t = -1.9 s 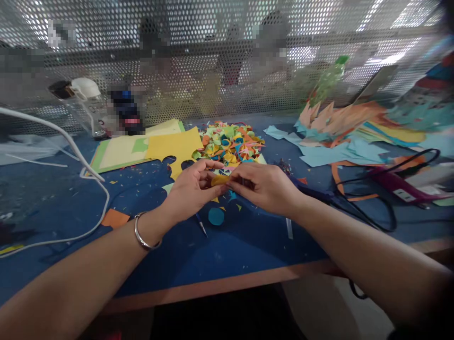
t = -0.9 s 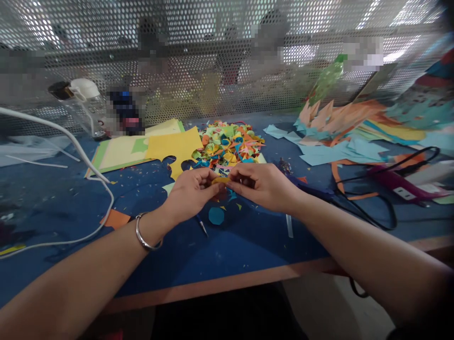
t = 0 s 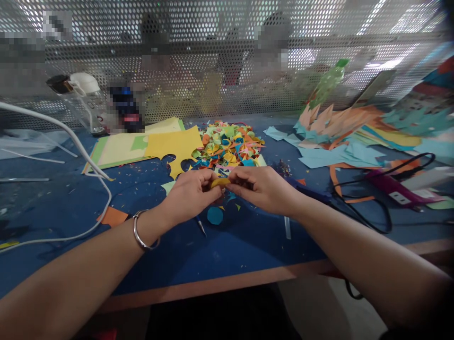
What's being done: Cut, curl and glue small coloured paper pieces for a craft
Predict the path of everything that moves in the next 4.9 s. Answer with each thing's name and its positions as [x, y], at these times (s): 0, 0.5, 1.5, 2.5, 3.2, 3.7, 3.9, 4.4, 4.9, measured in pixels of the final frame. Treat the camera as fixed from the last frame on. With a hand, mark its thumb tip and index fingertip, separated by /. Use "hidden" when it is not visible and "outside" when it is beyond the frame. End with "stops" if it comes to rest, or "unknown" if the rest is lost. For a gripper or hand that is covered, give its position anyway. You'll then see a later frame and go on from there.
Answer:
small yellow paper circle: [221, 182] [219, 189] [213, 176] [220, 173] stops
left hand: [223, 190]/[223, 192] [222, 199]/[209, 204] [218, 171]/[206, 172] [223, 172]/[220, 170] [233, 180]/[225, 174] [233, 178]/[223, 178] [232, 178]/[223, 179] [234, 185]/[228, 183] [230, 181]/[226, 185]
right hand: [226, 186]/[232, 191] [226, 192]/[230, 195] [229, 183]/[223, 179] [226, 182]/[226, 183] [227, 177]/[232, 179] [226, 179]/[227, 173] [226, 179]/[227, 176] [226, 177]/[230, 177] [227, 175]/[232, 177]

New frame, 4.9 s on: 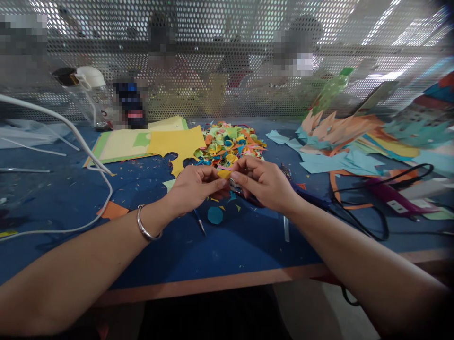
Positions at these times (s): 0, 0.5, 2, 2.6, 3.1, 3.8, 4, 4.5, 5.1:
small yellow paper circle: [223, 174] [224, 176] [223, 176] [227, 178] [217, 180] [203, 182] [200, 182] hidden hidden
small blue paper circle: [215, 215] [215, 215] [215, 215] [215, 215] [215, 215] [215, 215] [217, 216] [219, 177] [225, 174]
left hand: [233, 181]/[228, 184] [236, 181]/[228, 183] [232, 181]/[224, 184] [232, 179]/[228, 188] [220, 181]/[212, 186] [217, 210]/[210, 205] [215, 218]/[214, 213] [224, 181]/[217, 175] [233, 180]/[227, 181]
right hand: [230, 175]/[234, 177] [229, 175]/[233, 180] [227, 177]/[233, 179] [230, 178]/[236, 183] [228, 177]/[232, 181] [230, 179]/[232, 183] [230, 179]/[232, 183] [229, 186]/[229, 183] [230, 183]/[233, 186]

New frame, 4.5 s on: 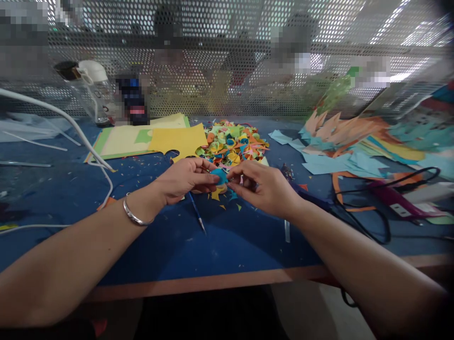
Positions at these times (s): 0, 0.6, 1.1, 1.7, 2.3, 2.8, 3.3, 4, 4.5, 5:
small blue paper circle: [221, 176] [227, 172] [229, 180] [229, 177] [228, 176] [229, 176] [227, 177] [225, 177] [224, 188] [221, 172]
left hand: [225, 180]/[218, 173] [235, 179]/[228, 180] [232, 188]/[229, 175] [232, 184]/[230, 173] [227, 184]/[228, 180] [228, 178]/[226, 183] [228, 184]/[227, 187] [225, 185]/[224, 178] [222, 196]/[223, 194] [232, 182]/[223, 177]
right hand: [230, 185]/[230, 182] [232, 182]/[234, 185] [230, 183]/[234, 186] [231, 180]/[235, 184] [231, 182]/[234, 184] [230, 181]/[233, 184] [231, 182]/[236, 188] [231, 182]/[237, 187] [228, 188]/[232, 192] [232, 183]/[230, 178]

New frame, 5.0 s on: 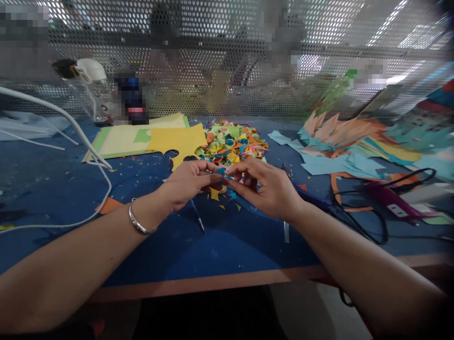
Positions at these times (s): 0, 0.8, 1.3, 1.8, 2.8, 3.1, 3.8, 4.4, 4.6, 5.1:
small blue paper circle: [221, 172] [227, 174] [229, 175] [230, 174] [226, 176] [226, 177] [230, 179] stops
left hand: [231, 182]/[222, 177] [231, 176]/[229, 173] [240, 186]/[230, 175] [233, 184]/[228, 178] [235, 185]/[230, 180] [237, 184]/[230, 185] [233, 186]/[231, 190] [200, 178]/[201, 173] [202, 187]/[204, 180] [200, 185]/[202, 183]
right hand: [231, 183]/[229, 178] [233, 181]/[233, 184] [235, 179]/[236, 181] [233, 179]/[235, 180] [232, 179]/[234, 181] [232, 179]/[234, 182] [233, 182]/[238, 185] stops

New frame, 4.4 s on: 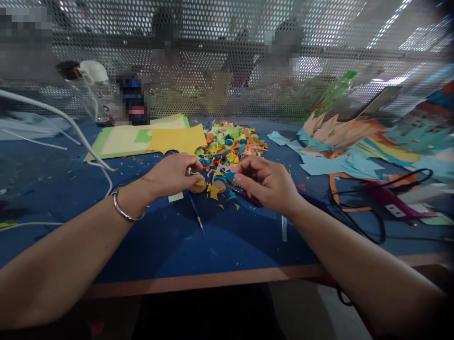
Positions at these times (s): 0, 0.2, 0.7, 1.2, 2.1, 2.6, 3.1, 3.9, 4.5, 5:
small yellow paper circle: [200, 184] [201, 182] [199, 182] [206, 179] [222, 174] [224, 173] [223, 173] [225, 174] [225, 171] [224, 168]
left hand: [200, 177]/[200, 173] [202, 186]/[203, 180] [199, 184]/[201, 183] [211, 182]/[217, 183] [225, 178]/[216, 169] [224, 182]/[218, 168] [224, 184]/[219, 167] [226, 176]/[214, 167] [226, 172]/[214, 168] [227, 169]/[213, 166]
right hand: [234, 176]/[238, 181] [234, 178]/[238, 182] [232, 179]/[238, 183] [232, 180]/[235, 184] [229, 183]/[231, 184] [229, 181]/[232, 184] [228, 182]/[233, 183] [226, 183]/[230, 183] stops

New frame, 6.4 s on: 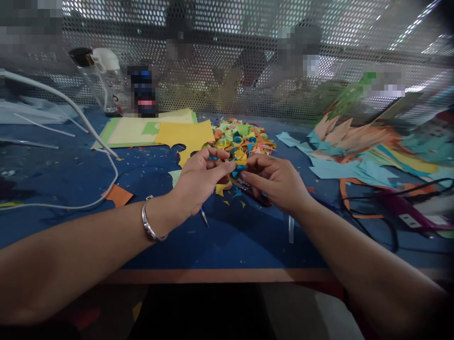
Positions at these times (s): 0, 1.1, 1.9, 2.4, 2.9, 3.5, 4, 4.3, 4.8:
small yellow paper circle: [240, 162] [237, 169] [236, 169] [236, 172] [239, 171] [229, 178] [227, 178] [227, 178] hidden
small blue paper circle: [240, 168] [237, 174] [235, 175] [235, 177] [234, 181] [229, 173] stops
dark blue hot glue gun: [313, 195] [313, 195] [313, 195] [313, 195] [313, 195] [306, 194] [301, 193] [298, 189] [320, 184]
left hand: [238, 162]/[228, 157] [236, 180]/[225, 167] [233, 179]/[222, 167] [239, 182]/[229, 171] [237, 181]/[229, 176] [229, 176]/[225, 170] stops
right hand: [235, 176]/[244, 176] [235, 179]/[247, 182] [237, 177]/[243, 183] [240, 169]/[242, 177] [234, 181]/[237, 170] [255, 168]/[259, 168] [306, 202]/[308, 193] [302, 197]/[303, 190] [323, 190]/[316, 193]

